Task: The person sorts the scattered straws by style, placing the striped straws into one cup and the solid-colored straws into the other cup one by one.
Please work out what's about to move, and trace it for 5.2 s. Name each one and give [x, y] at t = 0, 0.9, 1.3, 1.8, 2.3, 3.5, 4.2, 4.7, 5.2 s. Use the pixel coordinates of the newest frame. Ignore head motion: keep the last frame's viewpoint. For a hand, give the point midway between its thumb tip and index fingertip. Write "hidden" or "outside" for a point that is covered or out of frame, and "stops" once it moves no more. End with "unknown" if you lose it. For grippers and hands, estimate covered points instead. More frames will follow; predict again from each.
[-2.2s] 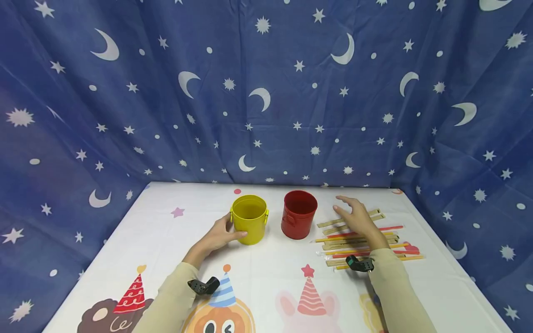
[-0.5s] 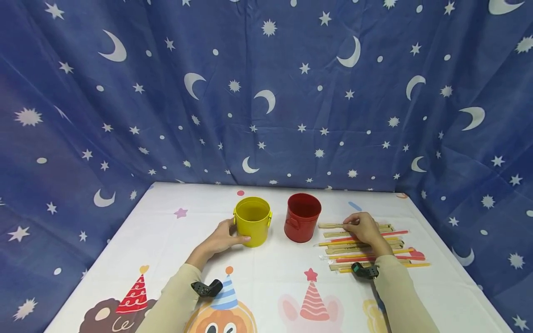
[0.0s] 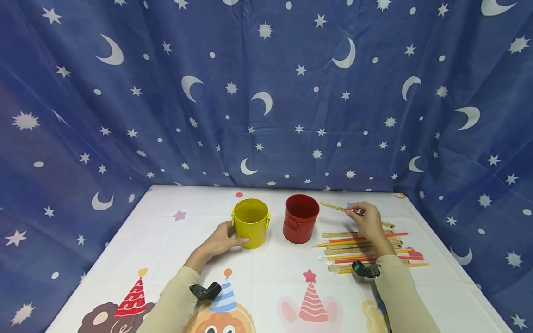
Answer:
brown paper-wrapped straw: [356, 215] [357, 192] [355, 177] [350, 167] [333, 162] [272, 179] [265, 188] [253, 195] [247, 197]
right hand: [346, 210] [354, 187] [355, 174] [351, 165] [334, 161] [273, 174] [264, 184] [258, 188] [262, 191]

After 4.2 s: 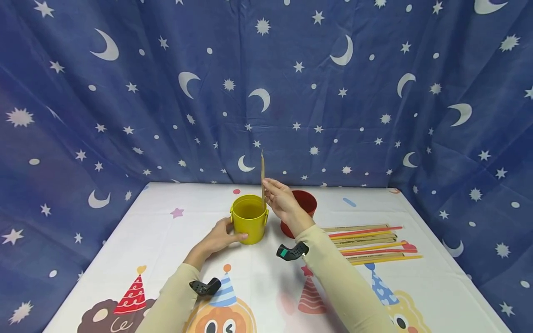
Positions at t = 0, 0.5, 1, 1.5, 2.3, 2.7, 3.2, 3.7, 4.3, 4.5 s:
brown paper-wrapped straw: [263, 185] [251, 192] [245, 194] stops
right hand: [262, 180] [256, 184] [261, 188] [286, 191] [336, 192] [347, 198] [344, 217] [343, 221] [342, 226] [343, 226]

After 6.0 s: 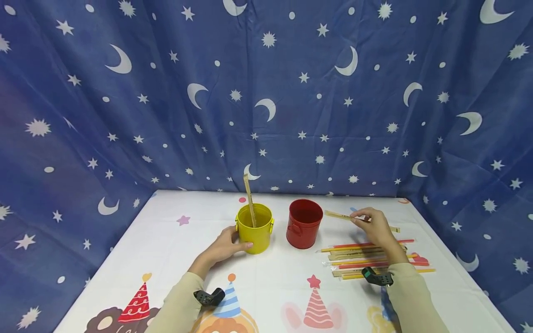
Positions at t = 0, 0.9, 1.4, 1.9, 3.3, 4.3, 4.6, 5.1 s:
brown paper-wrapped straw: [361, 221] [348, 210] [344, 208] [339, 202] [264, 188] [261, 197] [248, 199] [248, 199]
right hand: [351, 218] [343, 206] [343, 204] [339, 197] [263, 184] [263, 190] [265, 188] [273, 190]

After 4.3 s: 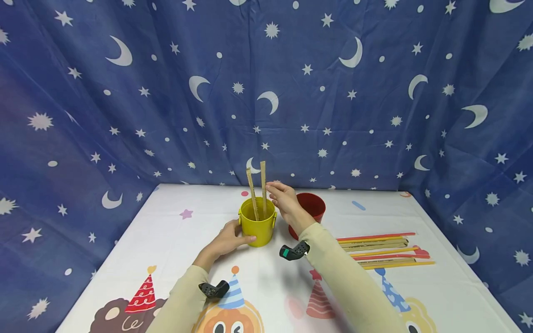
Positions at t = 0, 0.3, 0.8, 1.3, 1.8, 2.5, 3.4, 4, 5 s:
brown paper-wrapped straw: [264, 191] [251, 193] stops
right hand: [265, 184] [267, 183] [276, 184] [304, 190] [333, 201] [346, 227] [353, 243] stops

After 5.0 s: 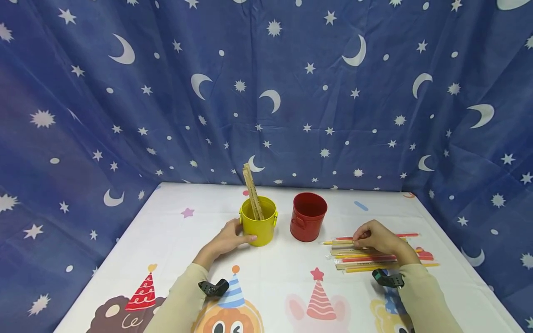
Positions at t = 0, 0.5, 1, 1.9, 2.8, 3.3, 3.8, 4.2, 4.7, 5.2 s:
brown paper-wrapped straw: [365, 243] [361, 233] [350, 220] [346, 220] [338, 220] [320, 194] [289, 169] [274, 172] [267, 179] [265, 182]
right hand: [353, 243] [348, 230] [342, 216] [344, 210] [338, 212] [321, 185] [292, 156] [276, 160] [265, 167] [263, 170]

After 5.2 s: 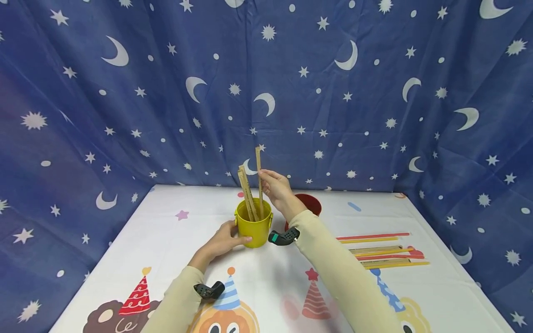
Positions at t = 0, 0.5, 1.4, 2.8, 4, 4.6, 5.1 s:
brown paper-wrapped straw: [260, 183] [258, 187] [250, 191] stops
right hand: [258, 171] [256, 178] [255, 183] [298, 219] [352, 237] [353, 249] [353, 250]

